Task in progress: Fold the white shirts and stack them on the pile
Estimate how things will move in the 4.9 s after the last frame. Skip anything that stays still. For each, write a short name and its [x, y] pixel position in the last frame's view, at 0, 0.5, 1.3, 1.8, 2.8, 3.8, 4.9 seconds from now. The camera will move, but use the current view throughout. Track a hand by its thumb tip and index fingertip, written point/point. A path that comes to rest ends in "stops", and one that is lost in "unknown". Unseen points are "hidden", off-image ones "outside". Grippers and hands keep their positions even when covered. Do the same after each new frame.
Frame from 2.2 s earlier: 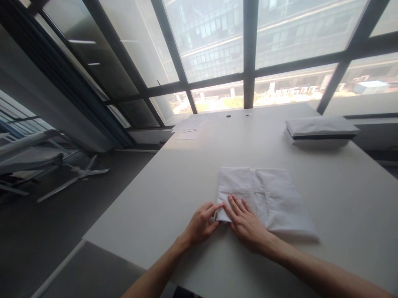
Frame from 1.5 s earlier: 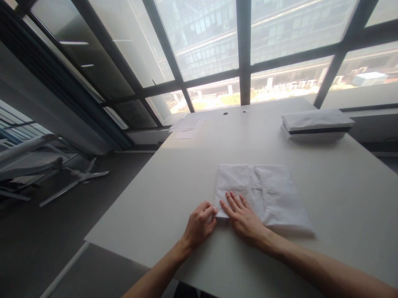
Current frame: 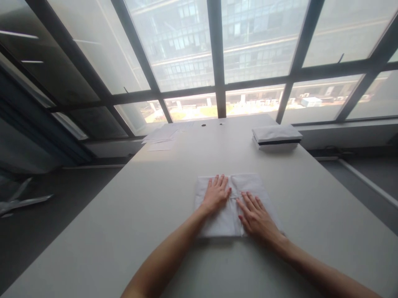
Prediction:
white shirt: [236, 204] [237, 203] [233, 205] [222, 208] [213, 210] [205, 209] [214, 205]
left hand: [230, 188]/[228, 177] [230, 196]/[227, 183] [234, 201]/[234, 187] [228, 211]/[234, 200] [231, 225]/[231, 194] [196, 196]/[192, 186] [200, 182]/[199, 174]
right hand: [242, 214]/[236, 200] [267, 193]/[265, 184] [254, 189]/[251, 188] [229, 185]/[227, 183] [211, 189]/[211, 183] [213, 203]/[210, 198] [245, 216]/[232, 216]

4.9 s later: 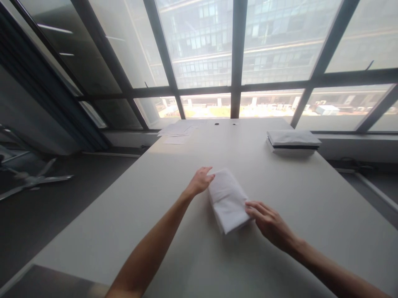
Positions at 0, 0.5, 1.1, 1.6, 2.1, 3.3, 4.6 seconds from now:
white shirt: [228, 200] [249, 200] [245, 202] [246, 202] [246, 197] [246, 197] [242, 192]
left hand: [214, 177]/[213, 170] [219, 187]/[220, 189] [221, 183]/[224, 186] [224, 183]/[221, 178] [252, 195]/[252, 182] [225, 181]/[222, 173] [247, 211]/[253, 197]
right hand: [258, 215]/[245, 213] [254, 213]/[246, 196] [235, 187]/[233, 184] [228, 209]/[223, 196] [252, 191]/[252, 181] [270, 197]/[267, 185] [284, 198]/[275, 195]

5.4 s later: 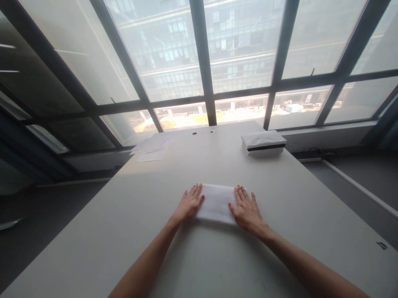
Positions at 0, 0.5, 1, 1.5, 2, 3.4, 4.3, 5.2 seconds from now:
white shirt: [218, 204] [221, 205] [222, 207] [230, 200] [263, 157] [263, 135] stops
left hand: [205, 197]/[204, 186] [190, 205]/[190, 199] [197, 207]/[198, 210] [201, 204]/[204, 201] [240, 161]/[239, 158] [222, 133]/[219, 132] [216, 189]/[213, 180] [217, 189]/[213, 180]
right hand: [232, 204]/[236, 189] [252, 201]/[250, 195] [249, 206]/[249, 206] [258, 199]/[253, 199] [291, 157]/[289, 155] [295, 124]/[292, 123] [232, 184]/[236, 175] [233, 184]/[236, 175]

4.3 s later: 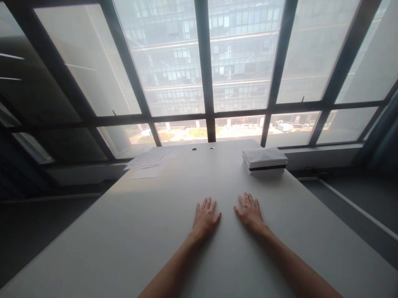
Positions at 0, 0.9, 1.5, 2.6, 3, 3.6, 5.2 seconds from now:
white shirt: [265, 155] [265, 155] [265, 155] [265, 155] [266, 154] [265, 157] [190, 196]
white shirt: [266, 163] [266, 163] [266, 163] [266, 163] [267, 162] [266, 166] [191, 209]
navy garment: [267, 167] [267, 167] [267, 167] [267, 167] [267, 167] [266, 171] [191, 217]
white folded garment: [267, 172] [267, 172] [267, 172] [267, 172] [266, 171] [265, 175] [192, 223]
right hand: [236, 208]/[239, 197] [237, 208]/[240, 197] [236, 207]/[240, 197] [284, 174]/[290, 170] [282, 168]/[285, 161] [284, 175]/[279, 171] [224, 219]/[218, 213]

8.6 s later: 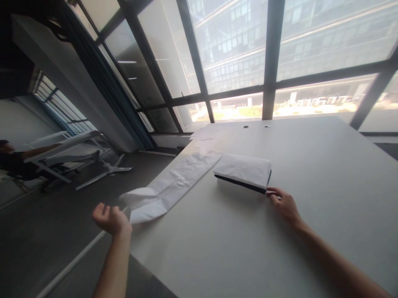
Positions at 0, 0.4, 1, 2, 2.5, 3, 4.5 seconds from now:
white shirt: [244, 170] [244, 170] [244, 170] [232, 146] [177, 160] hidden [166, 196]
left hand: [122, 205]/[105, 197] [180, 187]/[180, 179] [178, 187]/[174, 181] [220, 135]/[220, 140] [162, 159]/[164, 160] unknown

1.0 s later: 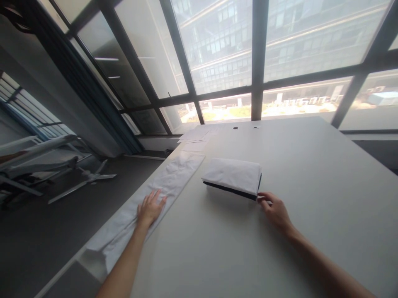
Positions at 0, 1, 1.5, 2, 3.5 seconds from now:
white shirt: [155, 197] [133, 220] [133, 220] [133, 220] hidden
white shirt: [233, 175] [221, 151] [162, 168] hidden [148, 212]
left hand: [164, 198]/[160, 191] [208, 139]/[208, 145] [144, 168]/[147, 168] unknown

